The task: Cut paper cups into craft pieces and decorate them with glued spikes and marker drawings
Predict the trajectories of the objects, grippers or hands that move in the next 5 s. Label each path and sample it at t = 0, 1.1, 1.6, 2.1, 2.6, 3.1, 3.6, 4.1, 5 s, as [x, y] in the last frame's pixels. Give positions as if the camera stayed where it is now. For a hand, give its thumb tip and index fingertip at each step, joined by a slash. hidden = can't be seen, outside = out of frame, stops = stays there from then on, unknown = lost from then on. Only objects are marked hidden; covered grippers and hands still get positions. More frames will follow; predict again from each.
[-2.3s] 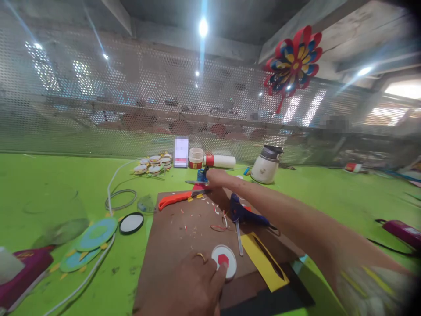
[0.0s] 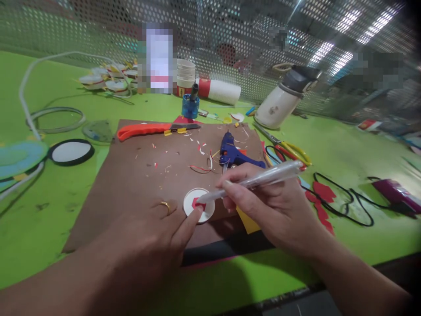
clear silver pen: [250, 183] [237, 186] [236, 187] [235, 187] [233, 187] [233, 186] [233, 181] [236, 181] [213, 193]
right hand: [226, 186]/[219, 192] [218, 188]/[216, 200] [217, 189]/[217, 203] [215, 188]/[214, 200] [215, 188]/[213, 201] [214, 185]/[212, 197] [215, 182]/[216, 196] [218, 180]/[213, 188] [207, 192]/[207, 199]

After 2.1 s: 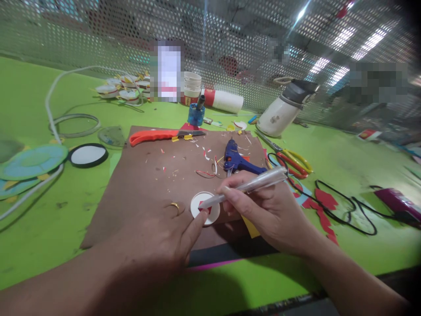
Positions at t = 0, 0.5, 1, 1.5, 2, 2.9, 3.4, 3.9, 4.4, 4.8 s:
right hand: [223, 191]/[222, 202] [223, 191]/[221, 203] [222, 189]/[219, 200] [223, 185]/[222, 199] [226, 183]/[221, 192] [215, 194]/[214, 201] stops

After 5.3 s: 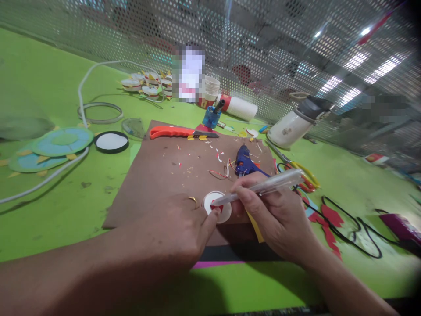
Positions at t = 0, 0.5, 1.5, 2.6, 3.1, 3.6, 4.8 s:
clear silver pen: [258, 189] [259, 186] [263, 184] [259, 183] [262, 184] [260, 185] [266, 186]
left hand: [202, 225]/[211, 223] [205, 224]/[217, 219] [202, 225]/[223, 211] [201, 224]/[218, 210] [201, 223]/[220, 209] [203, 223]/[218, 213] [201, 221]/[216, 211]
right hand: [237, 189]/[232, 200] [239, 187]/[234, 195] [243, 183]/[236, 190] [240, 184]/[236, 194] [242, 184]/[238, 194] [239, 187]/[234, 192] [246, 187]/[240, 191]

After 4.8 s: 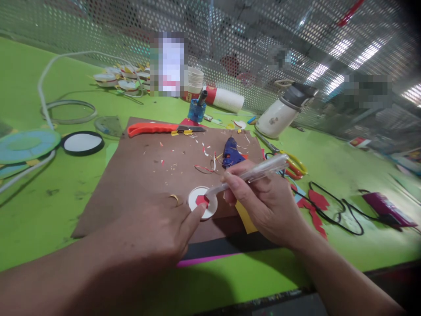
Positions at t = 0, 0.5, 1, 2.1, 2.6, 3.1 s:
clear silver pen: [247, 176] [254, 175] [251, 178] [254, 180] [256, 181] [258, 181]
right hand: [227, 179]/[223, 184] [232, 175]/[228, 183] [229, 179]/[227, 186] [232, 181]/[230, 191] [233, 182]/[231, 194] [233, 182]/[233, 198]

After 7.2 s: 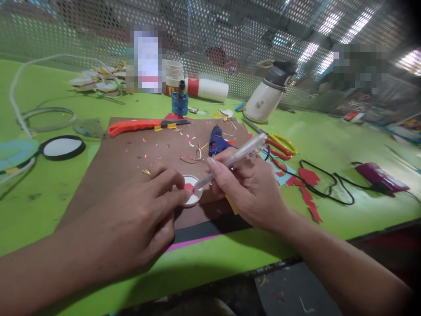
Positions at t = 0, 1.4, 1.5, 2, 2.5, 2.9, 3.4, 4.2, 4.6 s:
clear silver pen: [231, 162] [235, 182] [233, 187] [225, 189] stops
left hand: [175, 212]/[192, 204] [167, 203]/[184, 202] [165, 204]/[183, 201] [163, 205]/[187, 198] [164, 199]/[190, 195] [162, 200]/[193, 192] [160, 196]/[192, 190] [165, 196]/[190, 194] [170, 200]/[190, 195]
right hand: [208, 165]/[207, 177] [204, 186]/[200, 197] [202, 188]/[196, 197] [199, 190]/[185, 199] [196, 192]/[186, 199] [197, 191]/[187, 200] [196, 190]/[186, 202] [197, 191]/[187, 200] [199, 190]/[193, 203]

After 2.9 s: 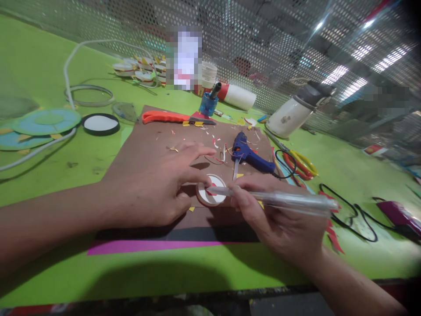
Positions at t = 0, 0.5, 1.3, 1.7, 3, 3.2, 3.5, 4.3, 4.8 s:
clear silver pen: [270, 197] [271, 198] [270, 198] [271, 198] [275, 200] [277, 200] [280, 202] [283, 197] [280, 195]
left hand: [187, 193]/[217, 192] [185, 189]/[216, 190] [190, 191]/[214, 193] [195, 195]/[214, 194] [204, 191]/[213, 197] stops
right hand: [234, 192]/[227, 198] [234, 191]/[226, 200] [234, 192]/[226, 199] [237, 191]/[230, 203] [237, 192]/[231, 205] [238, 191]/[235, 209] [239, 191]/[237, 212] [244, 189]/[241, 210] [240, 190]/[235, 197]

